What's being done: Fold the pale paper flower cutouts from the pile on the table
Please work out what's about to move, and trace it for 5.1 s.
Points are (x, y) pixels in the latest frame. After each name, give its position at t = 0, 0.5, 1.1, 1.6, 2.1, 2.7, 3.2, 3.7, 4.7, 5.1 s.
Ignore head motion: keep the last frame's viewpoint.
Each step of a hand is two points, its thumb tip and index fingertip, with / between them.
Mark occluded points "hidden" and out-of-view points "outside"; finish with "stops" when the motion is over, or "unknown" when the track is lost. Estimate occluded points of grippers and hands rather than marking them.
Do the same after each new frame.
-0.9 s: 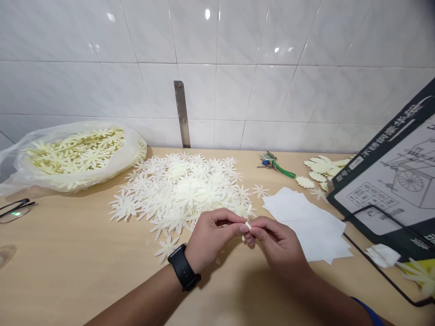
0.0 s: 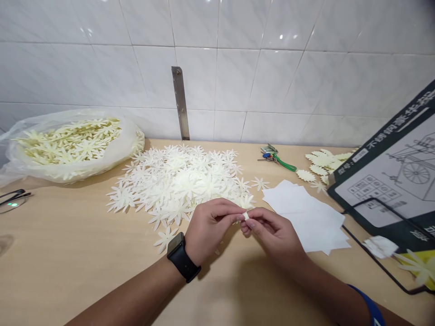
stack of pale paper flower cutouts: (245, 216) (240, 203) (241, 201) (243, 219) (242, 202) (242, 219) (245, 204) (245, 217) stops
left hand: (241, 214)/(249, 216) (209, 182)/(208, 186) (221, 197)/(231, 188) (249, 216)/(245, 221) (193, 172)/(185, 163) (249, 219)/(242, 223) (187, 172)/(187, 170) (248, 219)/(247, 221) stops
right hand: (246, 219)/(243, 223) (250, 215)/(246, 221) (248, 212)/(246, 220) (245, 219)/(245, 230) (251, 212)/(249, 219) (245, 221)/(245, 232) (252, 211)/(250, 221) (248, 217)/(247, 228) (246, 223)/(243, 227) (246, 221)/(244, 227)

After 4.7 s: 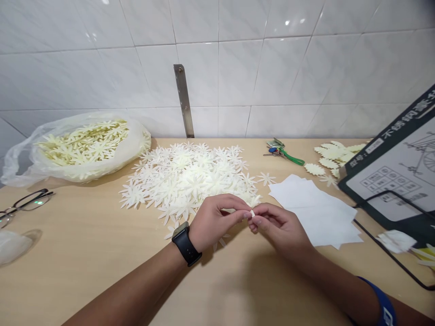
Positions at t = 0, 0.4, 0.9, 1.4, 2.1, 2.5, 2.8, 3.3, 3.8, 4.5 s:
stack of pale paper flower cutouts: (251, 215) (250, 213) (247, 213) (247, 201) (248, 215) (250, 213) (245, 205) (247, 200) (249, 215) (248, 210)
left hand: (251, 213)/(255, 217) (254, 213)/(254, 215) (252, 208)/(248, 213) (196, 167)/(186, 155) (256, 216)/(253, 216) (255, 218)/(254, 212) (239, 196)/(240, 202) (213, 178)/(211, 166) (252, 214)/(251, 215) (249, 208)/(251, 213)
right hand: (252, 217)/(250, 221) (253, 215)/(251, 221) (250, 217)/(250, 224) (256, 209)/(254, 216) (253, 215)/(250, 223) (252, 214)/(250, 221) (253, 215)/(250, 221) (256, 208)/(254, 214) (252, 214)/(250, 223) (251, 215)/(249, 219)

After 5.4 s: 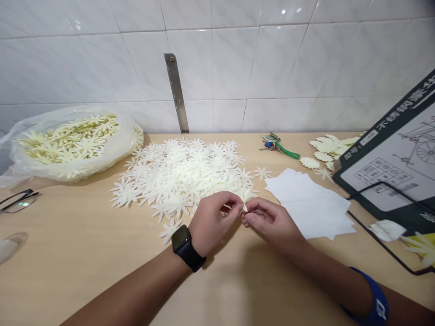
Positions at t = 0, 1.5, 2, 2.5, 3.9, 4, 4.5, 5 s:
stack of pale paper flower cutouts: (245, 205) (247, 198) (245, 198) (247, 200) (260, 192) (250, 202) (239, 210) (239, 206)
left hand: (242, 207)/(245, 209) (243, 196)/(243, 195) (241, 196)/(235, 200) (231, 201)/(242, 204) (229, 186)/(229, 194) (233, 189)/(230, 195) (247, 206)/(243, 212) (237, 198)/(230, 203)
right hand: (243, 214)/(244, 216) (250, 205)/(253, 211) (255, 204)/(250, 211) (251, 205)/(256, 214) (266, 194)/(257, 198) (256, 203)/(249, 211) (248, 208)/(243, 219) (246, 207)/(240, 216)

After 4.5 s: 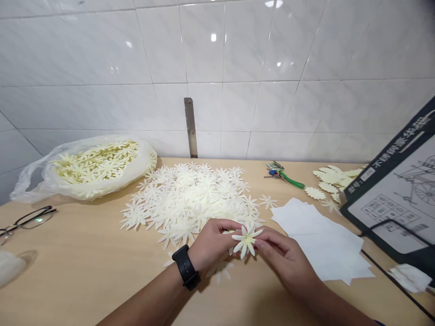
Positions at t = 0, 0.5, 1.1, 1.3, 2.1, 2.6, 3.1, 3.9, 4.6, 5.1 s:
stack of pale paper flower cutouts: (247, 240) (246, 235) (250, 230) (254, 222) (257, 237) (253, 229) (252, 223) (252, 232) (253, 228) (255, 236)
pale paper flower cutout: hidden hidden (230, 221) (216, 207) hidden hidden hidden hidden hidden hidden
left hand: (255, 236)/(251, 242) (244, 226)/(238, 231) (229, 204)/(225, 215) (215, 192)/(214, 203) (255, 235)/(257, 235) (243, 222)/(245, 229) (221, 205)/(223, 202) (247, 231)/(251, 235) (241, 221)/(241, 222) (250, 236)/(255, 237)
right hand: (255, 238)/(250, 250) (254, 237)/(248, 246) (257, 233)/(252, 240) (260, 227)/(256, 235) (258, 237)/(262, 247) (258, 235)/(261, 246) (259, 227)/(257, 237) (257, 236)/(257, 245) (258, 232)/(262, 243) (254, 238)/(259, 246)

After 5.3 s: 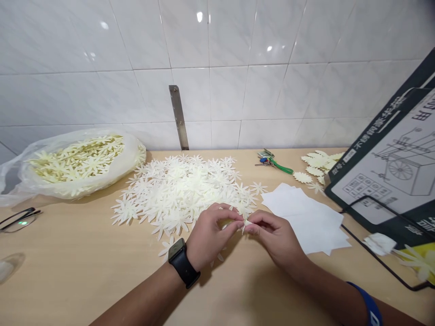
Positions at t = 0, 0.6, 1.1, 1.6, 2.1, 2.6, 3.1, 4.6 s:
stack of pale paper flower cutouts: (245, 223) (242, 213) (244, 221) (241, 218) (240, 213) (244, 220) (241, 213) (247, 219)
left hand: (241, 223)/(246, 224) (202, 189)/(203, 188) (241, 222)/(246, 223) (234, 215)/(238, 220) (214, 195)/(213, 199) (241, 222)/(244, 224) (210, 190)/(209, 196) (230, 223)/(250, 211)
right hand: (243, 224)/(248, 232) (248, 215)/(249, 226) (244, 220)/(247, 230) (246, 220)/(250, 231) (247, 216)/(249, 228) (245, 223)/(249, 231) (249, 213)/(248, 226) (247, 221)/(243, 230)

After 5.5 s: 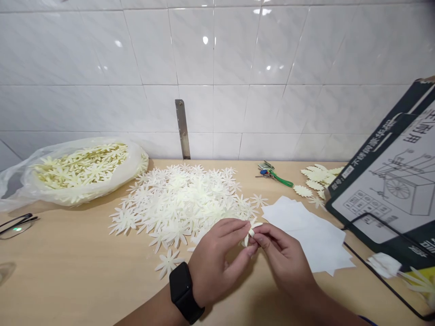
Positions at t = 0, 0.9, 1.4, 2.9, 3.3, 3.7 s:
stack of pale paper flower cutouts: (251, 231) (244, 240) (241, 241) (245, 233) (244, 233) (242, 240)
left hand: (251, 251)/(260, 231) (248, 239)/(247, 240) (247, 237)/(245, 241) (240, 235)/(243, 238) (239, 235)/(243, 240) (242, 241)/(240, 248)
right hand: (254, 233)/(251, 242) (250, 241)/(247, 246) (250, 241)/(247, 247) (245, 238)/(243, 242) (246, 236)/(245, 240) (243, 240)/(241, 244)

